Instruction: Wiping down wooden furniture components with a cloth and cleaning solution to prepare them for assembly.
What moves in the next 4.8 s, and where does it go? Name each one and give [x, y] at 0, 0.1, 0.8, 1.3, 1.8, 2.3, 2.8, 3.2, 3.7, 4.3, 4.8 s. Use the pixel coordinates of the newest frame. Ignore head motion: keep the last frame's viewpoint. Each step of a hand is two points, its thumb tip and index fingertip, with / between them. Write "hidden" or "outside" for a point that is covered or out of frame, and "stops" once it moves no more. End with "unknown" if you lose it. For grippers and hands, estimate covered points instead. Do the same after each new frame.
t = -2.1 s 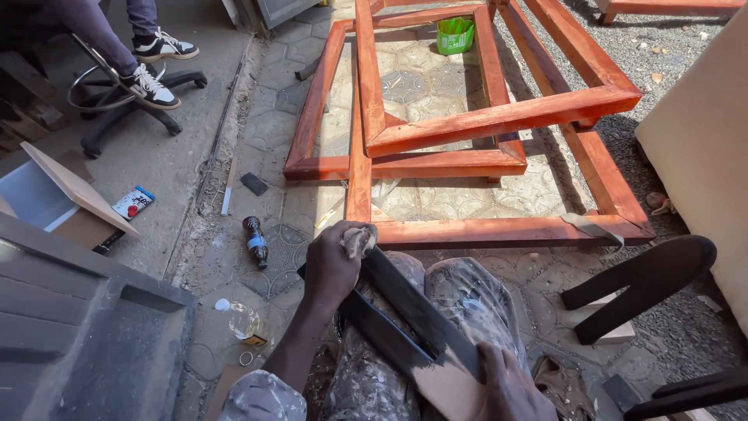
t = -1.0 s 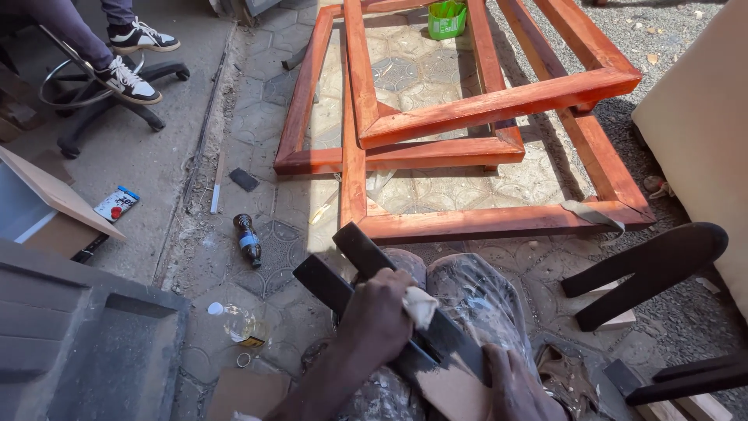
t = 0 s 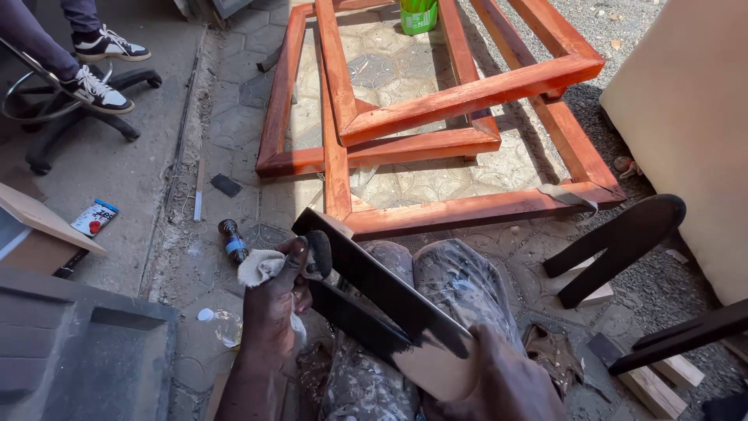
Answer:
black forked wooden furniture leg: [392, 316] [379, 297] [368, 280] [363, 274] [350, 286] [358, 288] [351, 277] [331, 274] [364, 278] [384, 278] [369, 261]
black-stained white cloth pad: [286, 263] [293, 257] [315, 215] [264, 175] [285, 212] [316, 242] [431, 329] [415, 287] [285, 187] [362, 209] [435, 288]
left hand: [308, 250]/[302, 249] [306, 243]/[302, 248] [323, 210]/[320, 202] [256, 179]/[266, 168] [278, 206]/[278, 193] [305, 233]/[309, 215] [417, 329]/[426, 319] [391, 289]/[395, 281] [275, 188]/[274, 177] [346, 207]/[352, 201] [423, 282]/[431, 257]
right hand: [428, 403]/[468, 340] [424, 368]/[467, 329] [427, 353]/[439, 306] [429, 351]/[443, 308] [433, 349]/[435, 311] [428, 347]/[436, 311] [427, 340]/[436, 314] [422, 341]/[434, 319] [424, 349]/[447, 305] [413, 347]/[458, 292] [418, 352]/[461, 294]

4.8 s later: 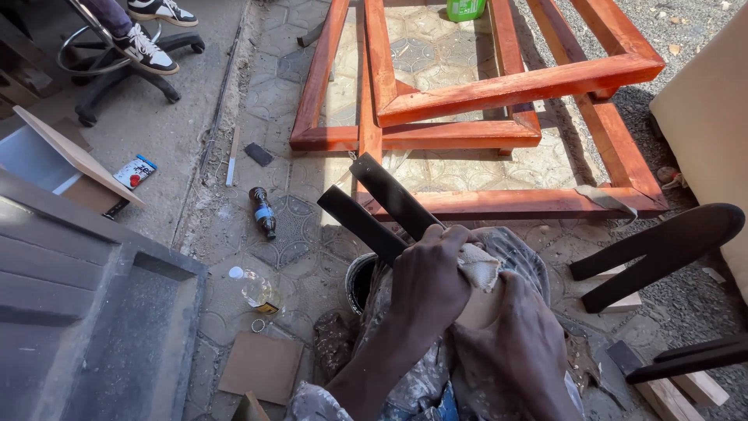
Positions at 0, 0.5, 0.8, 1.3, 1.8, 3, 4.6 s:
black forked wooden furniture leg: [409, 236] [424, 252] [439, 261] [423, 265] [426, 266] [503, 278] [531, 310]
black-stained white cloth pad: [478, 267] [305, 198] [291, 255] [353, 303] [357, 303] [416, 252] [344, 272]
left hand: [467, 259]/[477, 236] [312, 183]/[295, 187] [296, 249]/[282, 234] [435, 327]/[360, 295] [439, 362]/[362, 291] [419, 347]/[421, 255] [337, 257]/[334, 279]
right hand: [450, 329]/[498, 278] [451, 338]/[498, 281] [446, 345]/[509, 287] [473, 325]/[460, 317] [519, 321]/[470, 308] [723, 238]/[642, 225] outside

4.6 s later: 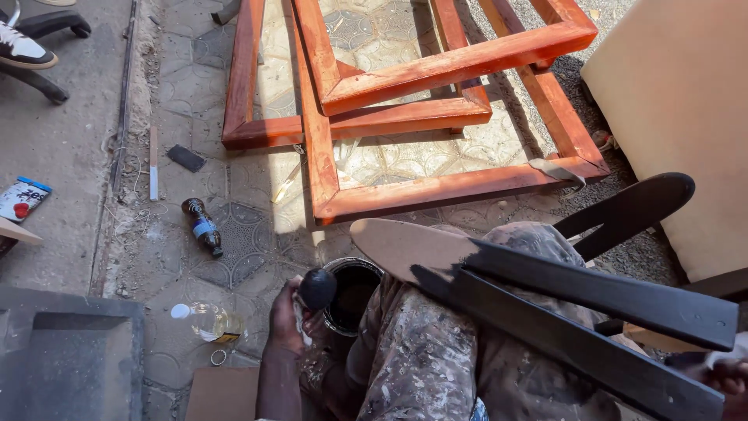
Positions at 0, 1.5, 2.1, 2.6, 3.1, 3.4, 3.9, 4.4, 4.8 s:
black forked wooden furniture leg: [503, 290] [467, 280] [453, 282] [447, 285] [445, 284] [443, 278] [447, 285] [462, 291] [447, 287]
black-stained white cloth pad: [313, 295] [433, 246] [388, 240] [299, 260] [291, 264] [424, 325] [379, 300] [353, 265] [583, 337]
left hand: [302, 279]/[303, 306] [427, 258]/[425, 247] [382, 248]/[380, 241] [299, 269]/[291, 251] [279, 272]/[283, 253] [427, 340]/[423, 312] [377, 314]/[368, 293] [358, 273]/[341, 263] [562, 333]/[559, 328]
right hand: outside [469, 349]/[483, 239] [465, 349]/[481, 240] [467, 344]/[461, 244] [459, 345]/[457, 244] [458, 346]/[459, 242] [457, 346]/[458, 244] [726, 313]/[652, 270] [702, 354]/[601, 286]

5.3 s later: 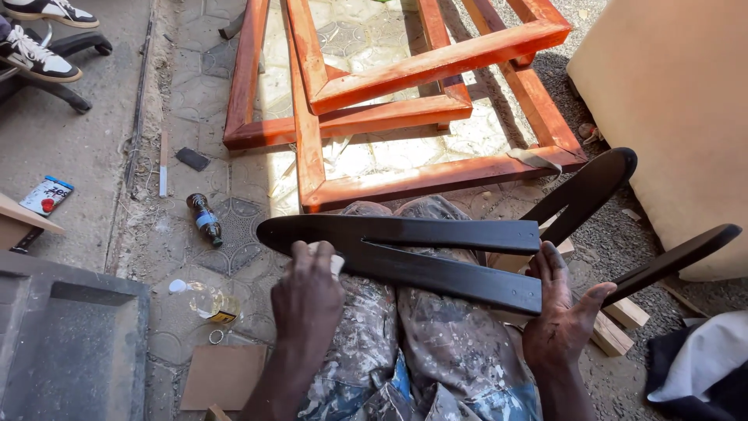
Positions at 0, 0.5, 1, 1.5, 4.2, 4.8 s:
black-stained white cloth pad: [331, 261] [545, 278] [545, 275] [314, 261] [225, 280] [236, 237]
left hand: [323, 277]/[326, 253] [527, 295]/[528, 276] [536, 273]/[504, 260] [320, 276]/[320, 256] [210, 277]/[215, 269] [242, 249]/[239, 230]
right hand: [613, 290]/[548, 243] [615, 292]/[556, 244] [617, 293]/[559, 244] [542, 325]/[529, 283] unknown

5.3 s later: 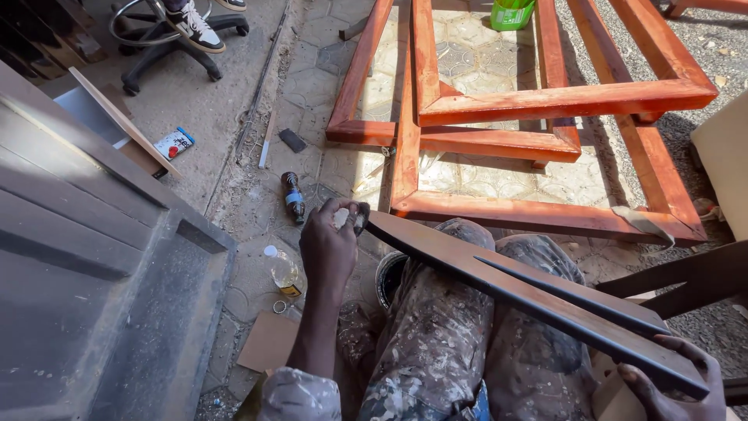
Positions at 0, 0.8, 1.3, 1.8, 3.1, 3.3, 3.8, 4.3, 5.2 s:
black forked wooden furniture leg: [514, 283] [521, 292] [522, 294] [518, 296] [523, 290] [557, 294] stops
black-stained white cloth pad: [349, 218] [521, 328] [371, 241] [425, 282] [354, 229] [306, 248] [388, 289] [372, 290] [336, 292]
left hand: [356, 222]/[359, 211] [524, 341]/[526, 318] [376, 247]/[376, 241] [428, 293]/[438, 278] [355, 237]/[354, 223] [311, 241]/[303, 244] [390, 283]/[389, 281] [417, 287]/[418, 294] [324, 273]/[333, 279]
right hand: [621, 368]/[666, 345] [610, 379]/[669, 347] [601, 381]/[689, 342] [601, 395]/[689, 334] outside/[690, 340] outside [405, 386]/[405, 352] [412, 354]/[416, 331] unknown

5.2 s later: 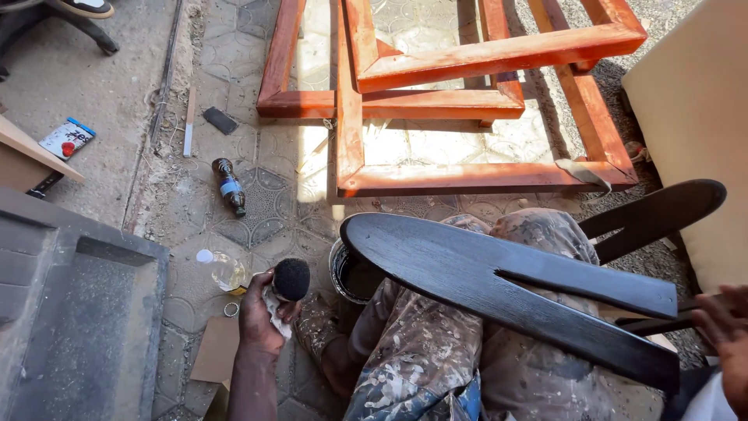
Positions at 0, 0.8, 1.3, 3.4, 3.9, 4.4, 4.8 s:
black forked wooden furniture leg: [526, 289] [522, 294] [570, 345] hidden hidden [515, 282] [548, 309]
black-stained white cloth pad: [286, 290] [320, 229] [428, 224] [306, 185] [327, 198] [328, 174] [549, 289]
left hand: [270, 271]/[281, 276] [315, 216]/[318, 215] [435, 232]/[429, 208] [316, 172]/[317, 177] [323, 178]/[326, 192] [324, 158]/[330, 168] [551, 291]/[564, 273]

